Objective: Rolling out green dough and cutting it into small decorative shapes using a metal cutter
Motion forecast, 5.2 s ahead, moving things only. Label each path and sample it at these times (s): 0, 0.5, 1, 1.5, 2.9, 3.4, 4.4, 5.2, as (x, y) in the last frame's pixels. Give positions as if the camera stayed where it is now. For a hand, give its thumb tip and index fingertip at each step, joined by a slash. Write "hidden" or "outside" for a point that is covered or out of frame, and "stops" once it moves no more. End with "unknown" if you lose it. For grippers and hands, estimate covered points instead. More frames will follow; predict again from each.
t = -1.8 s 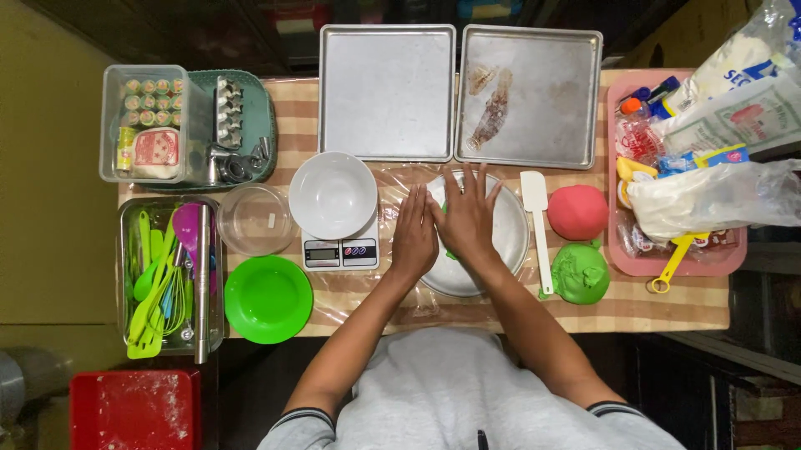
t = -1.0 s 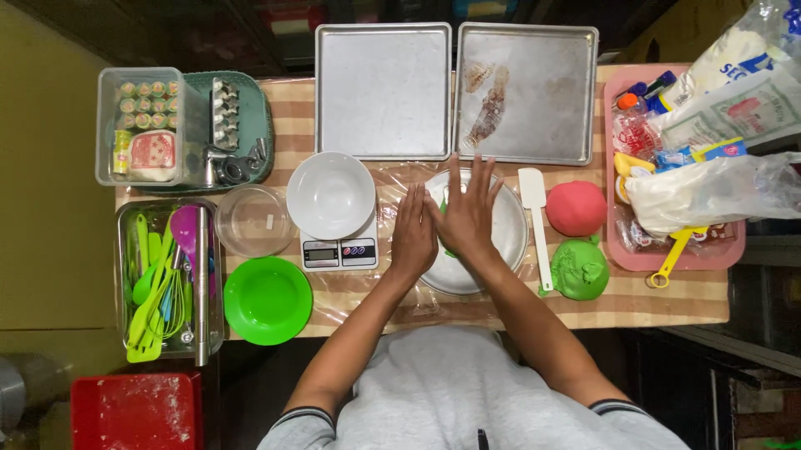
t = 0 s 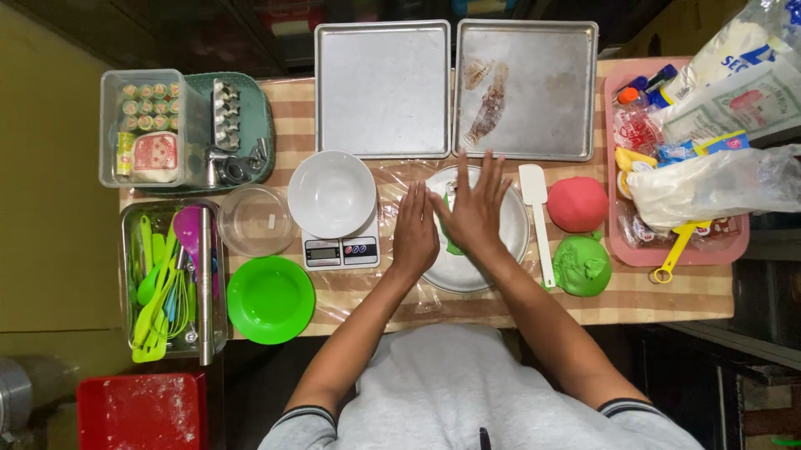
left hand: (431, 218)/(430, 191) (432, 217)/(429, 191) (430, 218)/(430, 192) (430, 217)/(428, 191) (494, 186)/(482, 158) (492, 178)/(467, 145) (431, 211)/(434, 182) (430, 206)/(431, 183)
right hand: (428, 197)/(462, 149) (423, 197)/(453, 153) (427, 196)/(460, 155) (420, 199)/(451, 158) (493, 205)/(489, 200) (497, 198)/(496, 187) (437, 195)/(453, 162) (433, 195)/(447, 174)

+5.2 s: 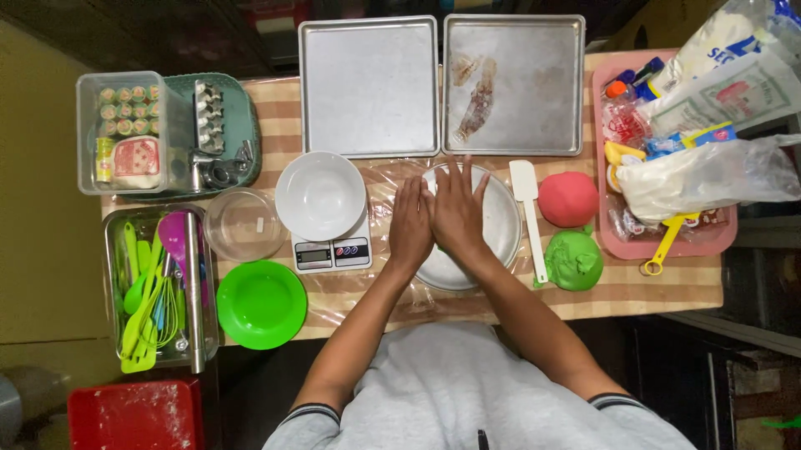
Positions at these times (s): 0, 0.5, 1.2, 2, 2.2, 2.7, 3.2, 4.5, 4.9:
flattened green dough piece: (466, 261) (466, 261) (476, 227) (477, 234) (476, 232) (474, 226) (476, 230) (445, 236) (445, 236)
left hand: (421, 204)/(422, 181) (424, 208)/(424, 184) (468, 194)/(461, 167) (461, 194)/(461, 168) (461, 194)/(460, 168) (460, 194)/(460, 168) (463, 195)/(463, 170) (426, 206)/(429, 179) (427, 205)/(431, 180)
right hand: (424, 193)/(437, 172) (427, 196)/(439, 173) (474, 216)/(472, 198) (477, 212)/(469, 202) (475, 208)/(469, 201) (473, 213)/(471, 205) (471, 211)/(469, 204) (436, 190)/(444, 169) (436, 190)/(444, 172)

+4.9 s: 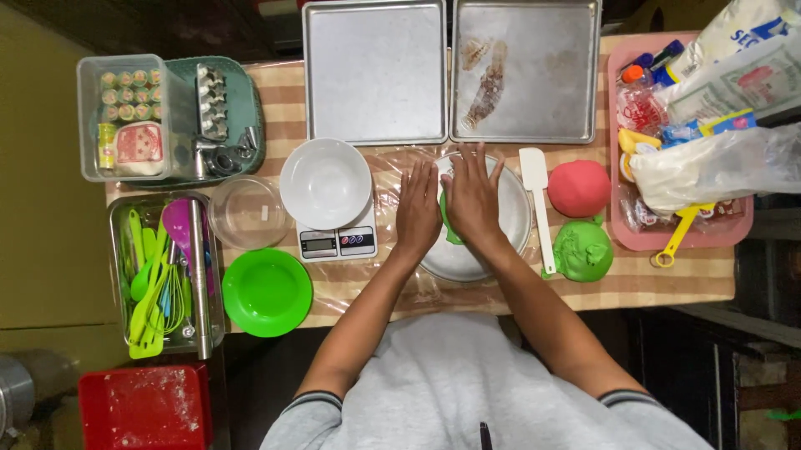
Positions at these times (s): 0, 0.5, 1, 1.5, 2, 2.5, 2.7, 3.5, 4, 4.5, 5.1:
metal multi-shape cutter with black handle: hidden hidden hidden hidden hidden hidden hidden hidden hidden (462, 204) (474, 224)
flattened green dough piece: (447, 221) (447, 221) (447, 221) (447, 221) (447, 221) (447, 221) (454, 233) (454, 227) (445, 230) (488, 236) (522, 206)
left hand: (432, 194)/(437, 168) (434, 191)/(436, 167) (434, 191)/(435, 169) (434, 191)/(437, 167) (434, 189)/(435, 166) (439, 212)/(440, 195) (444, 216)/(441, 201) (448, 207)/(442, 195) (428, 209)/(426, 205) (479, 257)/(477, 246) (473, 192)/(474, 161)
right hand: (442, 178)/(451, 160) (436, 180)/(448, 160) (434, 184)/(447, 164) (443, 180)/(456, 159) (436, 182)/(448, 160) (441, 176)/(446, 161) (442, 175)/(446, 161) (448, 173)/(446, 162) (448, 172)/(445, 162) (511, 198)/(499, 185) (529, 194)/(514, 205)

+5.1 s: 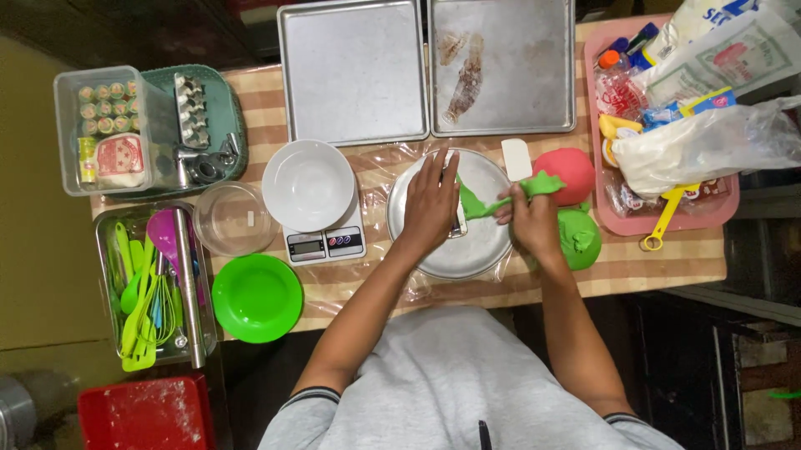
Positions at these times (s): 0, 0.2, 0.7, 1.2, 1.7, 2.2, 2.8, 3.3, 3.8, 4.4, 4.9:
metal multi-shape cutter with black handle: (459, 217) (460, 218) (458, 219) (457, 220) (438, 198) (438, 198) (438, 198) (432, 186) (432, 184) (435, 186) (473, 183)
flattened green dough piece: (503, 196) (480, 200) (477, 179) (510, 141) (530, 160) (543, 154) (505, 190) (510, 182) stops
left hand: (457, 186)/(456, 155) (459, 185)/(456, 153) (458, 186)/(453, 150) (460, 184)/(452, 148) (434, 221)/(419, 179) (435, 237)/(410, 178) stops
right hand: (514, 186)/(499, 197) (480, 224)/(488, 194) (479, 204)/(488, 171) (501, 143)/(512, 139) (521, 150)/(534, 118) (528, 140)/(539, 136) (511, 159)/(514, 147) (425, 177)/(439, 160) (427, 171)/(432, 173) (432, 176)/(433, 176) (487, 164)/(481, 167)

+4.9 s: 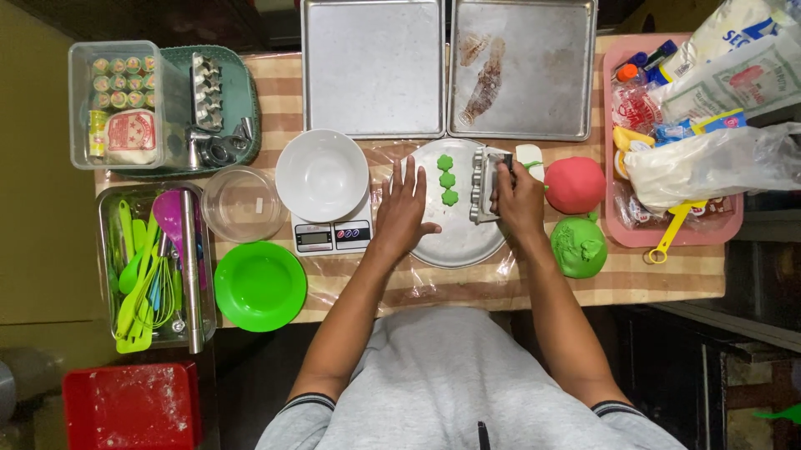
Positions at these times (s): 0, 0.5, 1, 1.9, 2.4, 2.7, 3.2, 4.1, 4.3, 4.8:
metal multi-shape cutter with black handle: (488, 184) (475, 187) (451, 186) (493, 190) (486, 190) stops
green dough flower: hidden hidden hidden (449, 223) (449, 224) (445, 231) (451, 163) (427, 115) stops
left hand: (439, 234)/(422, 171) (451, 220)/(454, 189) (449, 225)/(454, 220) (425, 194)/(430, 175) stops
right hand: (501, 167)/(494, 169) (469, 173)/(472, 171) (445, 176)/(448, 173) (484, 171)/(493, 175) (444, 238)/(456, 220) (442, 241)/(450, 231) (450, 176)/(455, 153) (432, 132)/(427, 111) (435, 131)/(430, 113) (458, 169)/(441, 162)

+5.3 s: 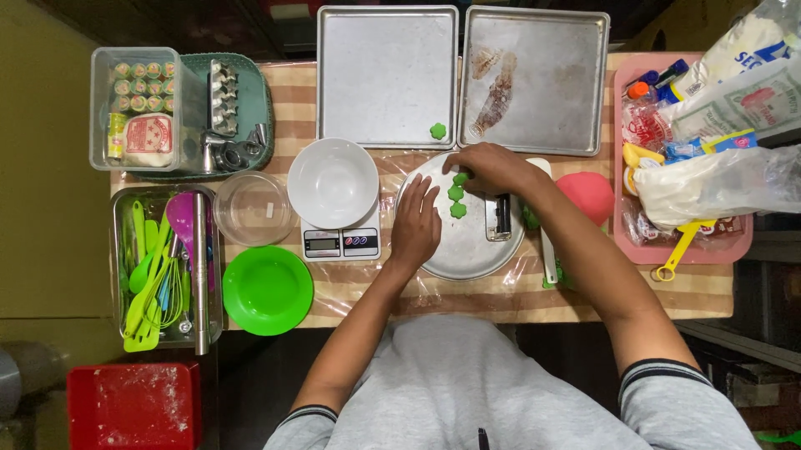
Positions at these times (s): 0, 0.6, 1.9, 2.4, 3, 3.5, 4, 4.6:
green dough flower: (459, 179) (458, 153) (405, 131) stops
green dough flower: (456, 193) (456, 193) (456, 193) (455, 193) (456, 194) (449, 170) (380, 131) (376, 132)
right hand: (468, 185)/(451, 169) (461, 162)/(454, 153) (420, 138)/(410, 122) (469, 200)/(462, 190) (470, 197)/(457, 186) (455, 180)/(454, 176) (379, 130)/(379, 128) (418, 156)/(424, 150)

